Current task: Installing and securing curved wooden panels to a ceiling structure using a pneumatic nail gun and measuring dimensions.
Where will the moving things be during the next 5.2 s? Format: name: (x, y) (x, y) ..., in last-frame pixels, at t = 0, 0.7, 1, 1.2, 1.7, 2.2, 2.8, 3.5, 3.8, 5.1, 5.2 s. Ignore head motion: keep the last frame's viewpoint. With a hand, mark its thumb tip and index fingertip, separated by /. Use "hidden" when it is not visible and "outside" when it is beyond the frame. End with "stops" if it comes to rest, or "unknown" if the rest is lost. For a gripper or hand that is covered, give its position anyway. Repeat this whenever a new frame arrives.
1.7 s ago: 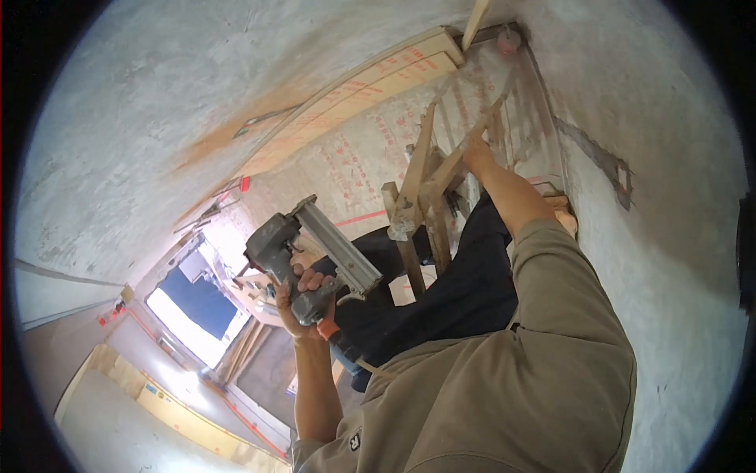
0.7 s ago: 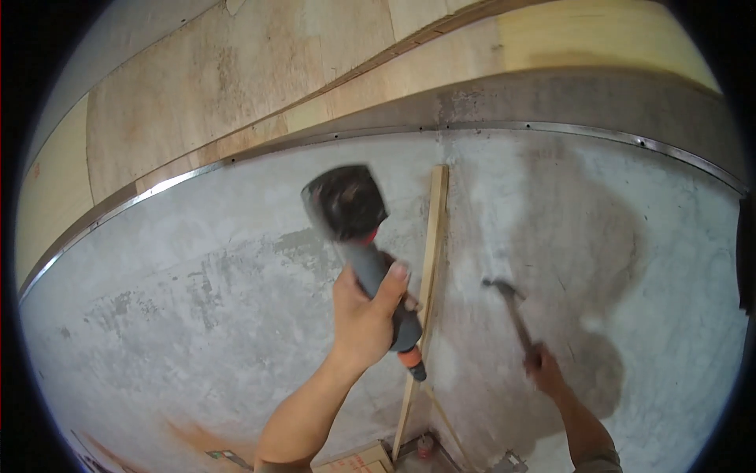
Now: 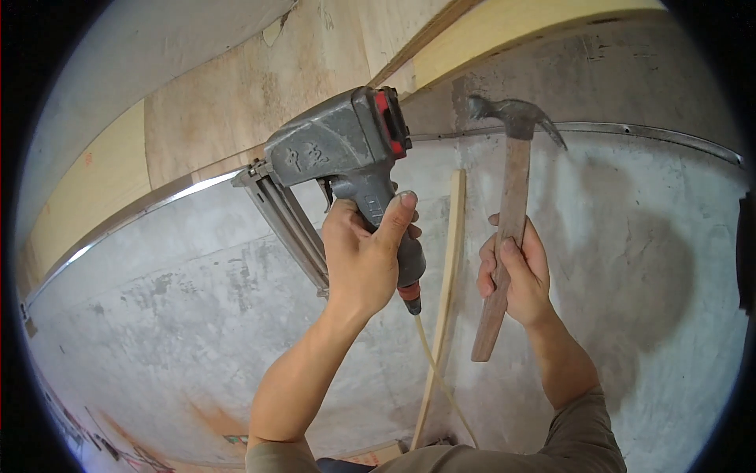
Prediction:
grey pneumatic nail gun: (343, 171) (320, 140) (312, 144) (314, 143) (321, 138) (318, 137) (317, 173) (349, 379) (341, 388) (335, 386) (333, 388)
claw hammer with wooden handle: (512, 207) (463, 206) (460, 205) (509, 188) (475, 201) (482, 199) (488, 221) (393, 370) (398, 378) (390, 379) (388, 379)
left hand: (409, 194)/(401, 208) (380, 165)/(367, 187) (377, 169)/(362, 187) (380, 166)/(368, 190) (385, 165)/(379, 189) (386, 164)/(376, 190) (384, 203)/(368, 220) (372, 375)/(368, 372) (365, 380)/(358, 380) (353, 378)/(345, 378) (351, 379)/(344, 380)
right hand: (507, 237)/(490, 223) (469, 217)/(445, 229) (466, 215)/(447, 232) (491, 202)/(470, 213) (476, 210)/(462, 228) (476, 207)/(463, 227) (481, 236)/(469, 245) (388, 372)/(388, 365) (414, 163)/(437, 142) (399, 87)/(430, 101) (403, 95)/(430, 104)

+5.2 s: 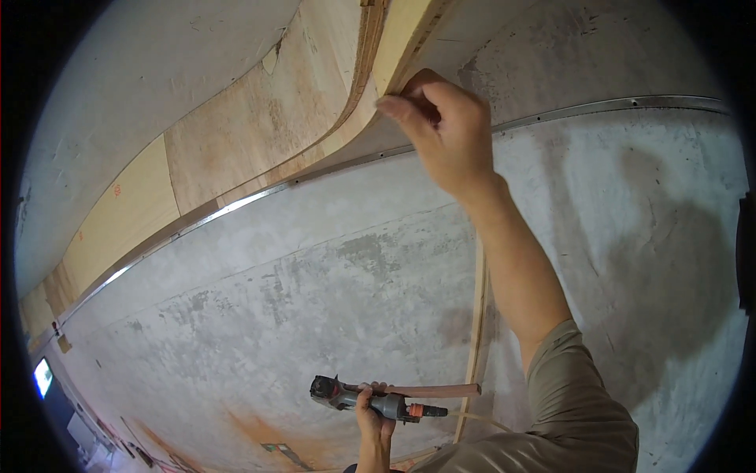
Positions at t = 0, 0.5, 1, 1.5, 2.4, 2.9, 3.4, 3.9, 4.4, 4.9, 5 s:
grey pneumatic nail gun: (353, 397) (343, 399) (349, 396) (361, 401) (418, 422) (435, 453) outside outside outside (297, 461) (292, 463)
claw hammer with wooden handle: (409, 390) (400, 391) (411, 389) (428, 407) hidden hidden hidden hidden hidden hidden hidden
left hand: (372, 389)/(365, 390) (361, 387)/(363, 388) (366, 382)/(372, 384) (381, 392)/(385, 393) (435, 438)/(443, 430) unknown
right hand: (372, 109)/(404, 112) (389, 146)/(399, 133) (367, 134)/(379, 115) (389, 399)/(383, 396) (422, 455)/(430, 446) (468, 440)/(471, 438) outside outside outside/(372, 472) outside outside

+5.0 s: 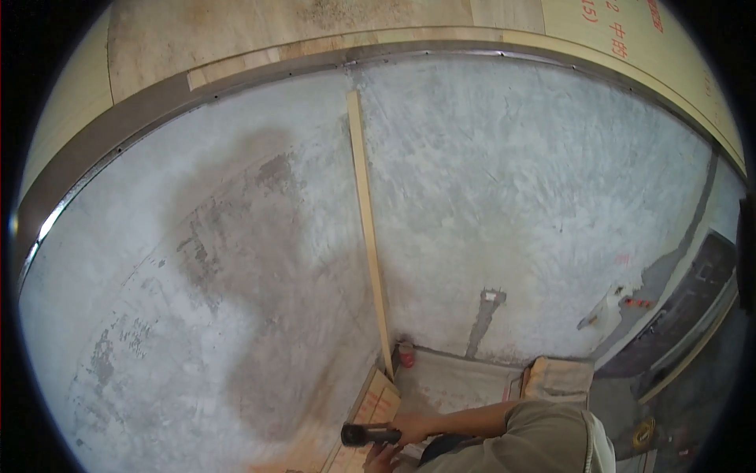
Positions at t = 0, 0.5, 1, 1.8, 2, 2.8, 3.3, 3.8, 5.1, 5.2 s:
grey pneumatic nail gun: (370, 435) (388, 399) (391, 449) (379, 463) (377, 454) (432, 437) hidden hidden hidden hidden
claw hammer with wooden handle: hidden (390, 389) (394, 409) (411, 453) (385, 435) (385, 435) hidden hidden hidden hidden
left hand: (388, 446)/(386, 436) (400, 422)/(399, 414) (395, 445)/(394, 444) (394, 459)/(392, 459) (390, 448)/(388, 448) (390, 457)/(375, 455) (388, 448)/(382, 449) (344, 429)/(330, 425) (184, 79)/(206, 46) (183, 139)/(200, 106)
right hand: (397, 449)/(392, 437) (407, 414)/(402, 399) (414, 421)/(403, 412) (429, 449)/(428, 449) (397, 427)/(392, 425) (441, 430)/(440, 431) outside (397, 454)/(394, 450) (422, 412)/(427, 413) (426, 412)/(431, 413)

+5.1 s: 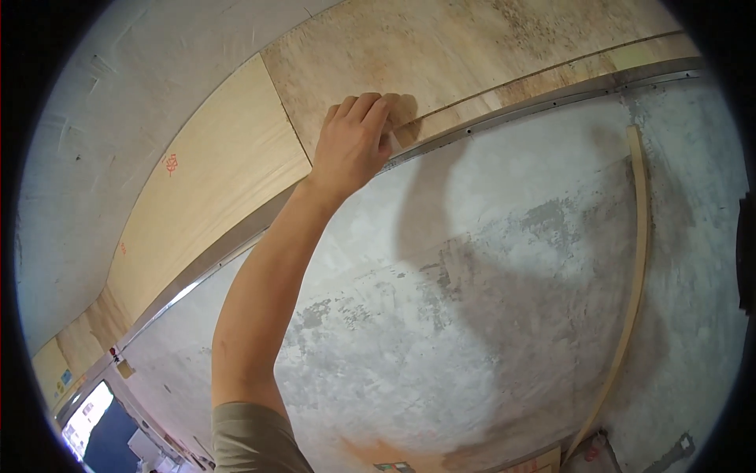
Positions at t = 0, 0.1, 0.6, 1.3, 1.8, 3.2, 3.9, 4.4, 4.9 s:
orange and black tape measure: hidden hidden outside outside outside hidden outside (245, 465) (194, 424)
left hand: (388, 139)/(396, 108) (393, 199)/(399, 174) outside outside outside outside outside outside (223, 442)/(227, 424)
right hand: outside outside outside outside outside outside outside (293, 468)/(297, 468) (223, 437)/(225, 433)

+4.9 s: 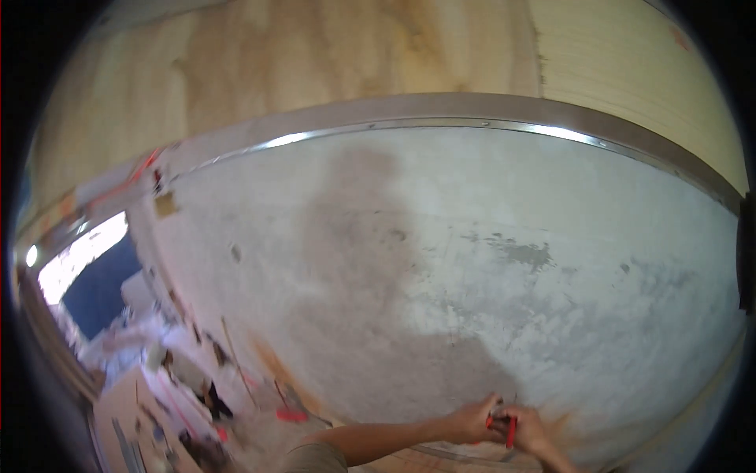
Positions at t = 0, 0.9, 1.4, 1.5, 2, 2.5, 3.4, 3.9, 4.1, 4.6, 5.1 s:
orange and black tape measure: (499, 422) (318, 1) outside outside outside (320, 1) (300, 119) (305, 119) (306, 120) (317, 109) (327, 108)
red carpenter pencil: (512, 432) outside outside outside outside outside outside outside (601, 19) (562, 58) (512, 119)
left hand: (500, 439)/(499, 401) outside outside outside outside outside (318, 112)/(307, 117) (325, 98)/(307, 115) (329, 94)/(309, 115) (335, 90)/(319, 105) (331, 105)/(334, 106)
right hand: (492, 428)/(495, 419) outside outside outside outside outside outside outside (566, 5)/(557, 9) (512, 53)/(514, 53) (479, 104)/(476, 98)

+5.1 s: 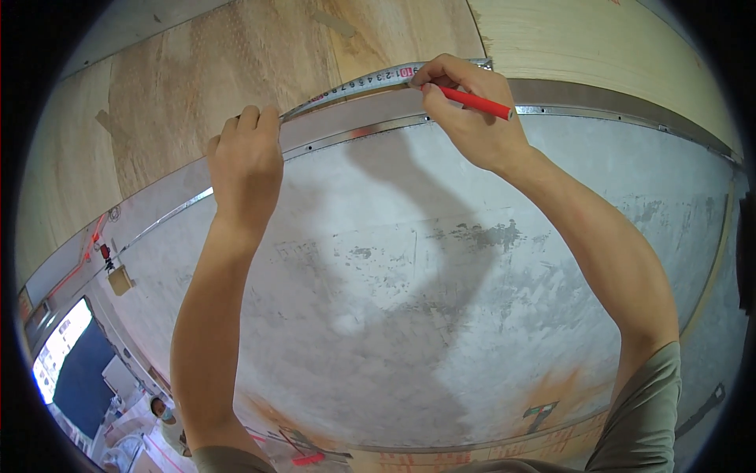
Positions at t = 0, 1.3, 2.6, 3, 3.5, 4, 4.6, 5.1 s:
orange and black tape measure: (262, 134) (264, 133) (312, 242) (384, 149) (394, 125) (317, 156) (319, 158) (324, 154)
red carpenter pencil: (467, 99) (447, 112) (633, 148) (652, 118) (673, 124) (680, 126) (685, 129) (684, 134)
left hand: (266, 130)/(269, 130) (266, 129)/(269, 127) (307, 218)/(301, 229) (393, 129)/(379, 138) (422, 110)/(405, 117) (342, 133)/(326, 147) (342, 137)/(325, 154) (344, 136)/(331, 148)
right hand: (429, 91)/(423, 86) (422, 109)/(423, 103) (640, 143)/(634, 143) (643, 105)/(638, 105) (659, 106)/(655, 102) (662, 107)/(658, 102) (664, 110)/(658, 109) (665, 113)/(660, 112)

